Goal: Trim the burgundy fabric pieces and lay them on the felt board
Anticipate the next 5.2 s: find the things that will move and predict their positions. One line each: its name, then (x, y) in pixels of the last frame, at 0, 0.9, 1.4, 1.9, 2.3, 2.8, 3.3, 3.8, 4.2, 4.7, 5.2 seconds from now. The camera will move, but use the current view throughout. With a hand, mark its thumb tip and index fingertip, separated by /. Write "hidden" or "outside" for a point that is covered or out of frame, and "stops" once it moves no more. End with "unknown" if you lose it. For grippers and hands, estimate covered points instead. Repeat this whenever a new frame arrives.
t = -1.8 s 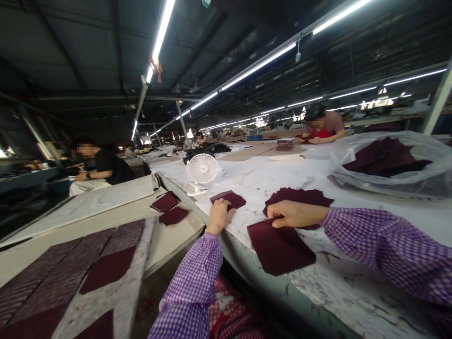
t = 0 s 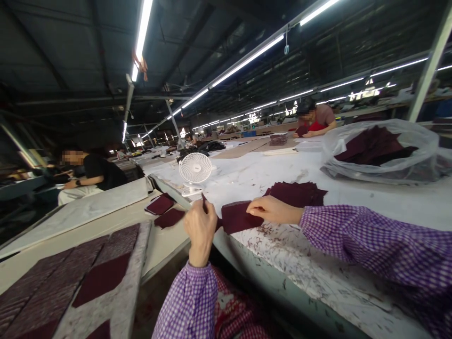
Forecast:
burgundy fabric piece: (210, 215) (285, 248) (285, 260) (286, 255) (286, 256) (287, 256) (284, 255) (284, 255) (283, 257) (283, 258) (283, 250)
left hand: (208, 204)/(210, 211) (250, 202)/(260, 211) (270, 225)/(270, 221) (267, 228)/(273, 226) (267, 226)/(273, 226) (267, 226)/(274, 231) (255, 228)/(260, 233) (253, 232)/(258, 234) (249, 231)/(253, 231) (241, 230)/(246, 235) (245, 223)/(245, 220)
right hand: (249, 212)/(247, 216) (292, 230)/(264, 216) (285, 235)/(269, 223) (289, 217)/(285, 221) (287, 219)/(286, 222) (293, 223)/(285, 223) (291, 228)/(280, 233) (283, 227)/(264, 231) (277, 230)/(264, 235) (273, 232)/(250, 236) (270, 226)/(271, 226)

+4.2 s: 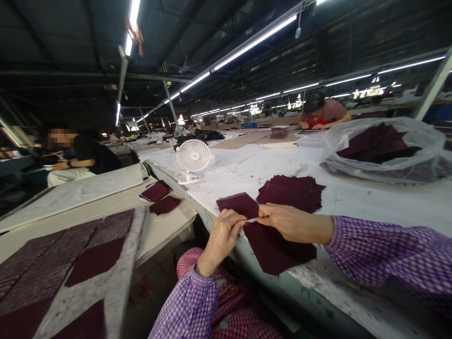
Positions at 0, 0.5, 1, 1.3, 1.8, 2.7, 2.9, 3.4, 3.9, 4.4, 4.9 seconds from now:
burgundy fabric piece: (278, 248) (278, 248) (277, 240) (285, 194) (287, 198) hidden hidden hidden hidden hidden hidden
burgundy fabric piece: (237, 204) (237, 204) (237, 204) (237, 204) (237, 204) (190, 202) (188, 198) (238, 213) (283, 253) (285, 248) (284, 249)
left hand: (246, 221)/(250, 222) (238, 219)/(242, 225) (241, 214)/(242, 211) (247, 213)/(245, 212) (248, 213)/(249, 215) (180, 196)/(179, 191) (170, 191)/(168, 187) (232, 213)/(233, 216) (261, 224)/(265, 219) (265, 217)/(270, 219) (265, 216)/(270, 219)
right hand: (273, 221)/(260, 226) (269, 223)/(246, 225) (266, 218)/(267, 217) (286, 180)/(284, 175) (275, 185)/(270, 183) (242, 209)/(238, 205) (243, 210)/(239, 206) (248, 192)/(245, 203) (274, 224)/(259, 209) (283, 210)/(277, 213) (282, 213)/(278, 216)

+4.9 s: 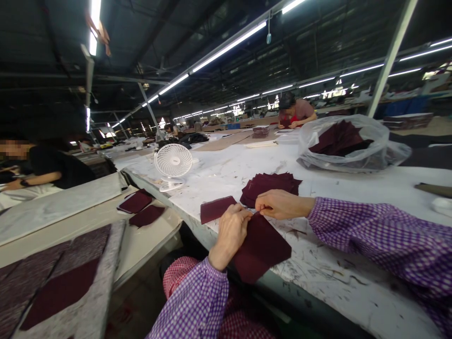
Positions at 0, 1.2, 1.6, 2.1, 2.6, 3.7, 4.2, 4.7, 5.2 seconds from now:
burgundy fabric piece: (260, 249) (253, 250) (254, 251) (251, 253) (250, 255) hidden hidden hidden hidden
burgundy fabric piece: (216, 208) (216, 208) (216, 208) (216, 208) (216, 208) (232, 215) (239, 229) (261, 241) (262, 242)
left hand: (248, 216)/(254, 218) (235, 223)/(239, 227) (234, 226)/(239, 226) (225, 229)/(229, 228) (215, 227)/(219, 228) (226, 218)/(229, 220) (220, 191)/(231, 198) (244, 217)/(250, 215) (244, 218)/(252, 214)
right hand: (264, 210)/(261, 213) (264, 218)/(252, 223) (267, 217)/(243, 224) (259, 221)/(237, 226) (248, 221)/(229, 226) (232, 204)/(237, 205) (250, 214)/(246, 212) (270, 218)/(273, 219) (259, 206)/(255, 208)

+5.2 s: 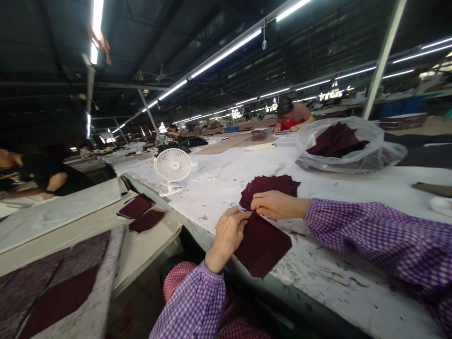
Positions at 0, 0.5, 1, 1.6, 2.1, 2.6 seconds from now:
left hand: (244, 221)/(252, 217) (244, 220)/(256, 217) (243, 221)/(255, 218) (242, 222)/(254, 220) (235, 228)/(237, 233) (228, 235)/(231, 237)
right hand: (259, 209)/(254, 211) (256, 210)/(259, 215) (259, 212)/(253, 215) (261, 212)/(251, 216) (263, 221)/(247, 225) (258, 224)/(234, 228)

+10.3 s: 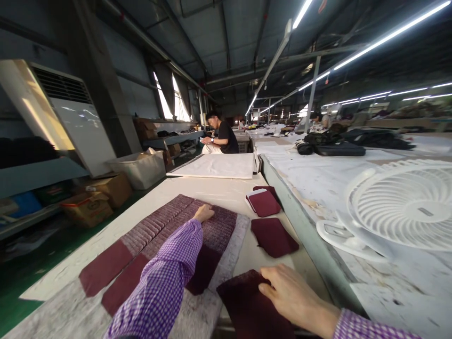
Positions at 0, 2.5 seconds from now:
burgundy fabric piece: (251, 304) (254, 321)
left hand: (216, 208)/(214, 205) (203, 235)/(205, 225)

